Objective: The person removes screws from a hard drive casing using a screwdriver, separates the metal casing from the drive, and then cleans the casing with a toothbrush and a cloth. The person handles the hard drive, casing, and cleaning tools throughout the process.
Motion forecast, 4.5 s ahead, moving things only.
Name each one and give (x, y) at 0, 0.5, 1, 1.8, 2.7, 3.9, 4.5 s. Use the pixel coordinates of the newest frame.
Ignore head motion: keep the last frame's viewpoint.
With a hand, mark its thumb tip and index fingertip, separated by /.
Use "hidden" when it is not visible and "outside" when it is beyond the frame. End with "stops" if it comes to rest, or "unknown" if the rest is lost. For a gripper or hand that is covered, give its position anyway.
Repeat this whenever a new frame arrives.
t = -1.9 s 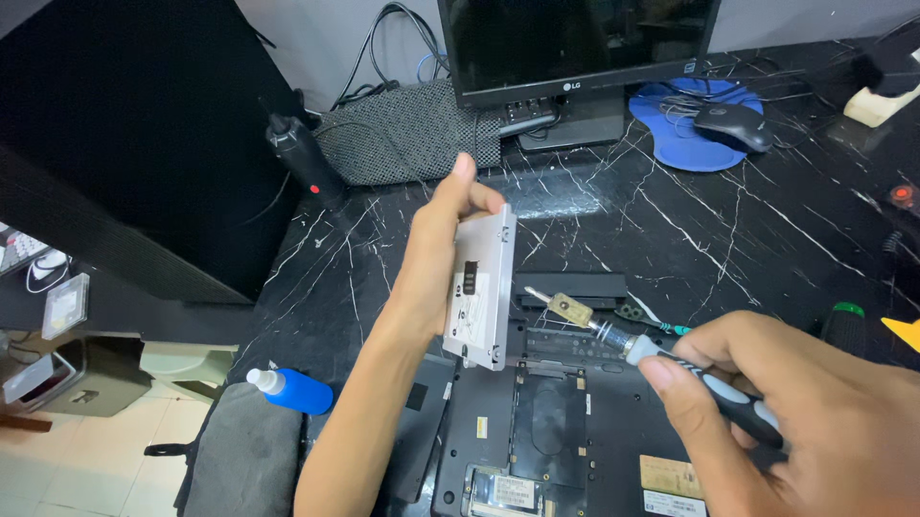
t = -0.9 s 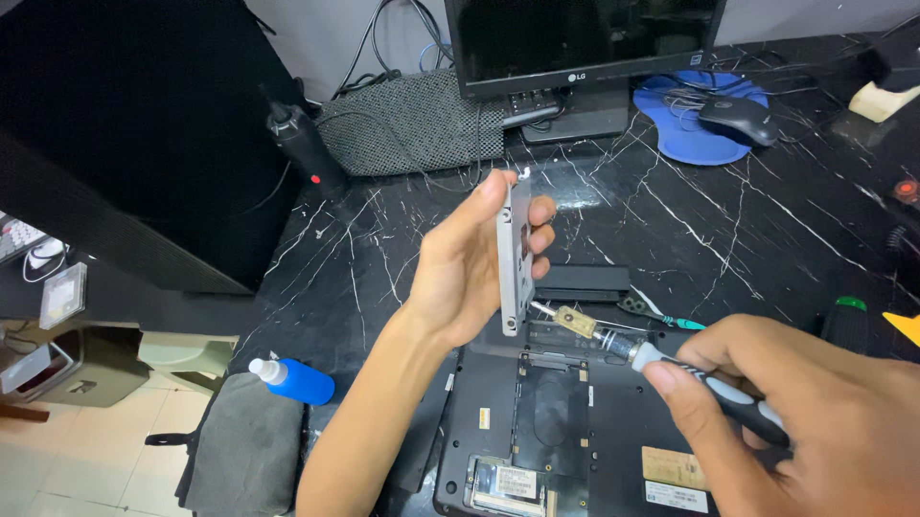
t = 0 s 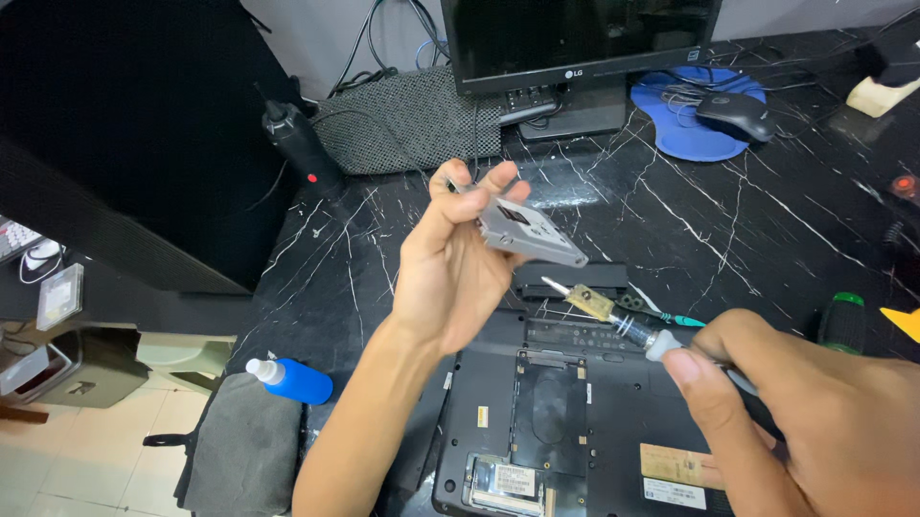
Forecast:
silver metal hard drive casing: (526, 231) (528, 210) (520, 219) (489, 272) (480, 293) (493, 285) (508, 291)
grey and black precision screwdriver: (668, 348) (672, 346) (686, 336) (700, 336) (626, 369) (656, 376) (648, 374)
left hand: (483, 200)/(459, 186) (513, 201)/(489, 180) (487, 180)/(515, 171) (482, 219)/(494, 219) (483, 185)/(472, 251) (497, 210)/(455, 247) (518, 205)/(474, 246)
right hand: (684, 350)/(695, 393) (688, 352)/(703, 385) (709, 337)/(718, 382) (721, 344)/(721, 387) (658, 368)/(648, 398) (658, 390)/(664, 386) (653, 373)/(669, 382)

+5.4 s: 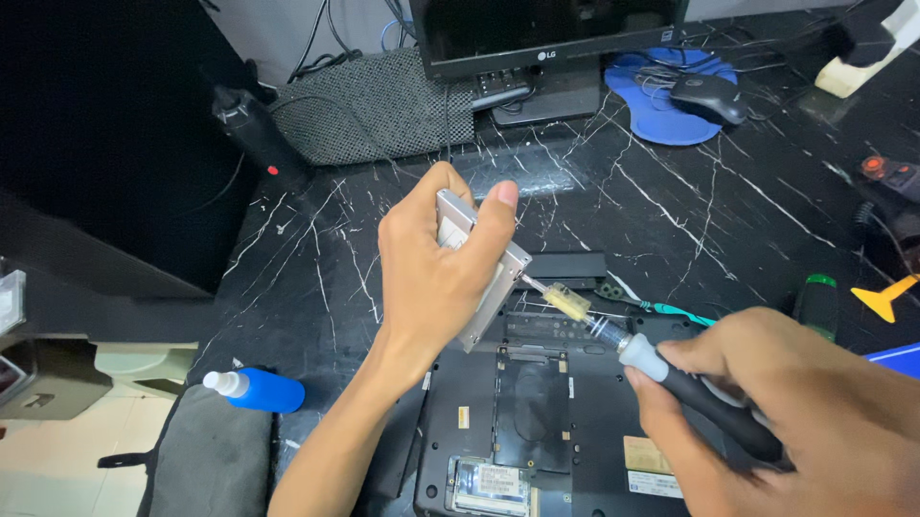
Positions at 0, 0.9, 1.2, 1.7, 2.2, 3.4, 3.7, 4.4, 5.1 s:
silver metal hard drive casing: (493, 287) (492, 323) (480, 327) (476, 327) (474, 326) (465, 331) (464, 327) (452, 332) (466, 329)
grey and black precision screwdriver: (650, 362) (648, 386) (636, 382) (632, 377) (631, 377) (634, 381) (637, 377) (628, 377) (627, 369)
left hand: (507, 190)/(454, 239) (550, 241)/(489, 258) (535, 240)/(476, 266) (534, 240)/(473, 266) (539, 247)/(474, 264) (527, 241)/(462, 263) (525, 240)/(459, 264) (516, 241)/(450, 264) (528, 252)/(459, 270)
right hand: (662, 366)/(653, 365) (667, 406)/(668, 392) (635, 386)/(654, 351) (652, 392)/(662, 379) (643, 388)/(662, 389) (655, 391)/(658, 370) (627, 374)/(651, 345) (625, 385)/(640, 368) (654, 369)/(654, 374)

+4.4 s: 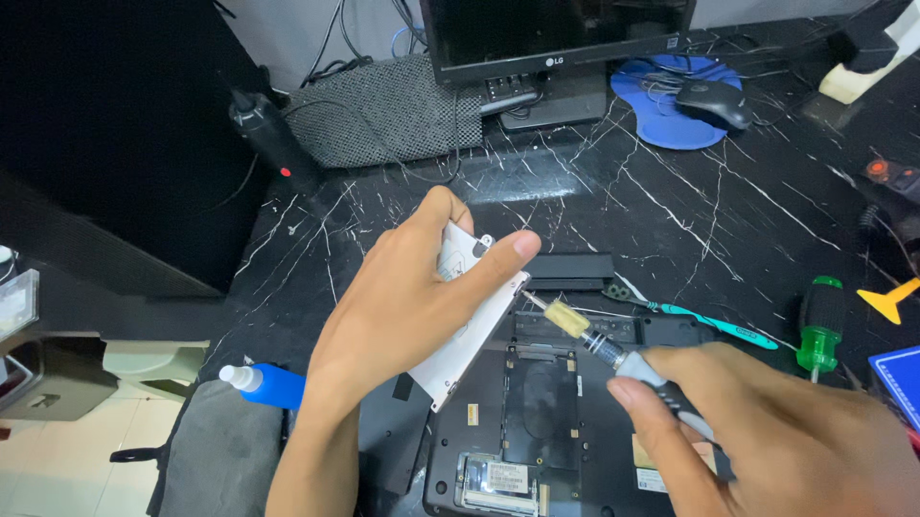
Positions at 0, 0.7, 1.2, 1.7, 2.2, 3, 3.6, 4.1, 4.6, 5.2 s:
silver metal hard drive casing: (466, 327) (479, 325) (468, 311) (458, 295) (428, 353) (431, 358) (461, 385) (467, 387) (454, 381) (473, 383)
grey and black precision screwdriver: (638, 372) (637, 364) (635, 351) (657, 343) (660, 339) (652, 347) (637, 353) (641, 354) (646, 358) (660, 359)
left hand: (528, 239)/(463, 262) (540, 249)/(471, 267) (531, 237)/(470, 250) (500, 195)/(459, 244) (530, 280)/(549, 255) (527, 274)/(527, 276) (558, 313)/(561, 315) (573, 321)/(571, 321) (552, 319)/(560, 319) (574, 323)/(571, 327)
right hand: (635, 379)/(650, 363) (664, 364)/(664, 368) (644, 362)/(656, 347) (672, 376)/(685, 373) (671, 356)/(690, 345) (664, 358)/(679, 349) (651, 357)/(664, 359) (654, 357)/(666, 367) (663, 358)/(672, 376) (686, 357)/(687, 354)

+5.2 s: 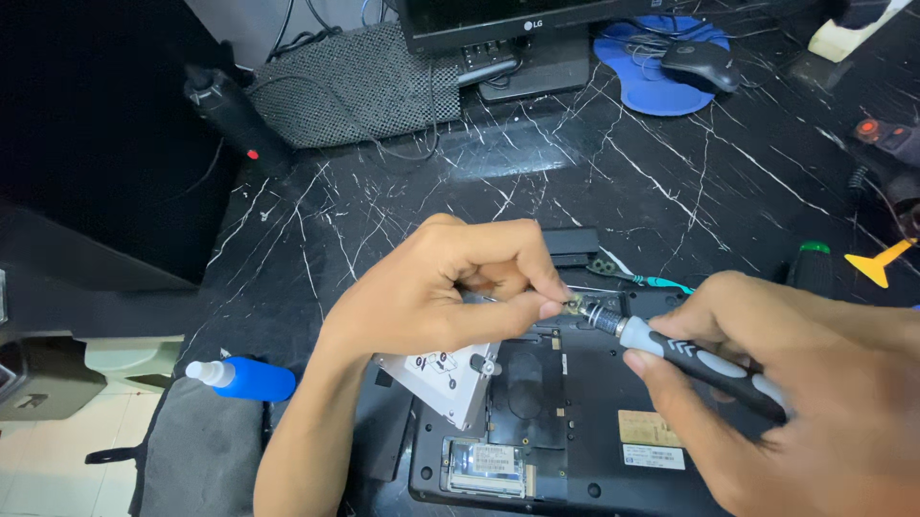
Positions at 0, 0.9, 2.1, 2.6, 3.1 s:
silver metal hard drive casing: (446, 373) (465, 266) (565, 424) (596, 427) (617, 434)
grey and black precision screwdriver: (644, 339) (671, 338) hidden (644, 414) (683, 407)
left hand: (551, 305)/(547, 310) (489, 135)/(531, 205) (547, 423)/(524, 371) (579, 468)/(555, 367) (594, 475)/(573, 380)
right hand: (670, 335)/(672, 332) (687, 334)/(706, 354) (613, 449)/(591, 434) (636, 435)/(623, 405) (652, 429)/(656, 396)

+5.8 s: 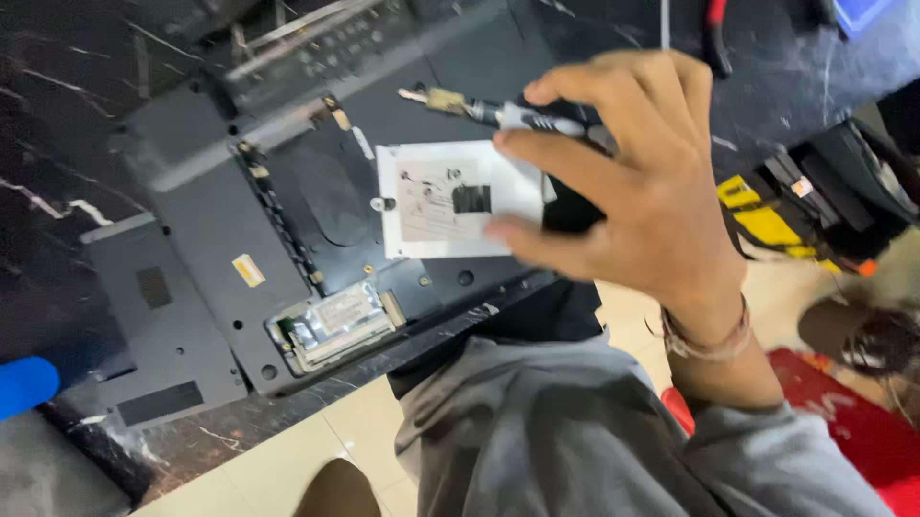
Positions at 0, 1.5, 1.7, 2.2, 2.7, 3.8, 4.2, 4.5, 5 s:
silver metal hard drive casing: (460, 198) (395, 145) (350, 122) (301, 117) (366, 161) (368, 202) (363, 254) (362, 258) (308, 211)
left hand: (390, 502)/(360, 460) (331, 159)/(338, 181) (275, 141)/(289, 150) (255, 152)/(244, 131) (317, 207)/(307, 176) (327, 238)/(345, 176) (331, 238)/(378, 208) (328, 232)/(370, 220) (273, 198)/(310, 171)
right hand: (480, 220)/(513, 148) (494, 275)/(503, 153) (490, 269)/(498, 154) (443, 288)/(442, 193) (425, 240)/(420, 182) (395, 335)/(389, 232) (375, 365)/(359, 234) (369, 389)/(348, 234) (475, 290)/(485, 202)

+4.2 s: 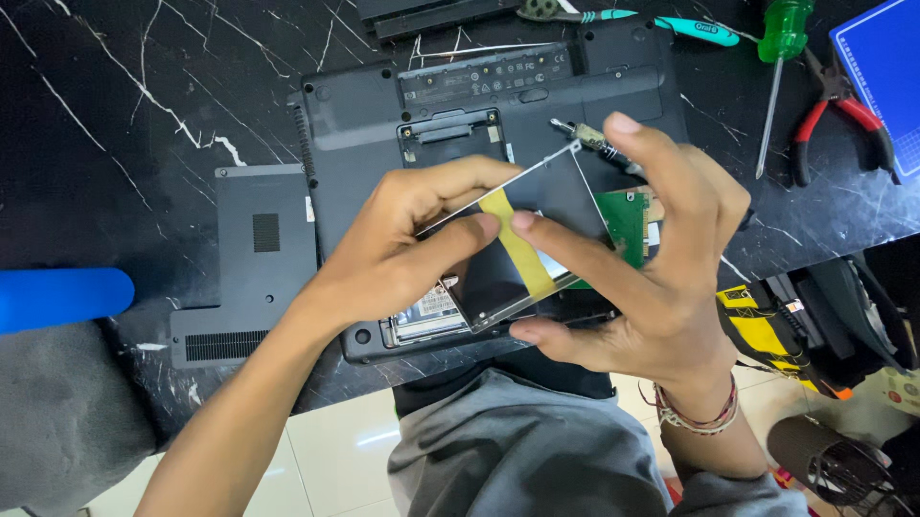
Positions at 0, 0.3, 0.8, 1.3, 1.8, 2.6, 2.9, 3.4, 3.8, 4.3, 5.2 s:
silver metal hard drive casing: (517, 237) (515, 240) (474, 190) (472, 190) (484, 234) (484, 260) (484, 271) (482, 264) (476, 261) (483, 263) (672, 183)
left hand: (494, 216)/(538, 202) (492, 211)/(528, 210) (450, 171)/(481, 158) (441, 173)/(468, 155) (465, 205)/(496, 206) (469, 229)/(492, 239) (473, 241)/(503, 247) (467, 227)/(495, 239) (462, 224)/(496, 236) (474, 226)/(500, 242) (671, 128)/(675, 158)
right hand: (518, 334)/(516, 219) (506, 355)/(505, 217) (587, 297)/(610, 223) (597, 308)/(605, 241) (576, 323)/(582, 273) (573, 371)/(548, 282) (599, 326)/(604, 273) (640, 322)/(613, 304) (768, 327)/(675, 184) (658, 356)/(608, 307) (815, 203)/(842, 142)

